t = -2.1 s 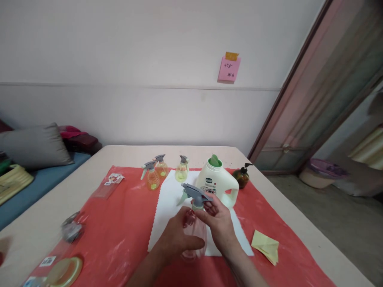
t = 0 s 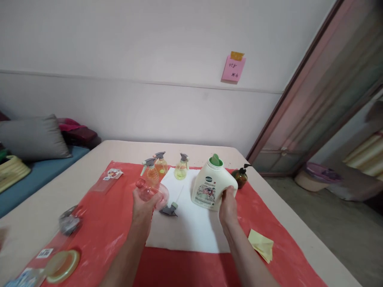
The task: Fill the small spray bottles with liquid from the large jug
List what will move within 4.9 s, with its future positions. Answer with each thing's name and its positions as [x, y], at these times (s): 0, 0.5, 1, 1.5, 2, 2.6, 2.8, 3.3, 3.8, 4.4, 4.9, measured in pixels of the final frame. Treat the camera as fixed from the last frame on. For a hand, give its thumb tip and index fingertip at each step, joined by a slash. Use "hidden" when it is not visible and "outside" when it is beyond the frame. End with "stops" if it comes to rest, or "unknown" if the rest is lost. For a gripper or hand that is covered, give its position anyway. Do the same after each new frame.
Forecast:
pink translucent spray bottle: [153, 194] [175, 203] [185, 213] [186, 215] stops
large pale green detergent jug: hidden [218, 189] [240, 189] [245, 195] [253, 195] stops
left hand: [159, 191]/[146, 187] [180, 211]/[171, 192] [188, 225]/[181, 199] [190, 227]/[182, 201] [190, 228]/[183, 202] stops

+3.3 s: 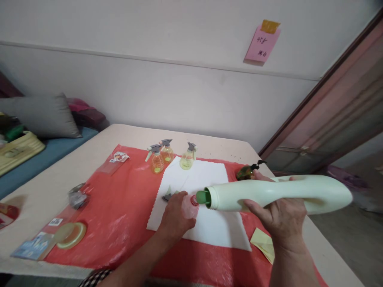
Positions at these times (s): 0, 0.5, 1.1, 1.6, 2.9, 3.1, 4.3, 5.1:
right hand: [243, 198]/[248, 178] [241, 198]/[252, 172] stops

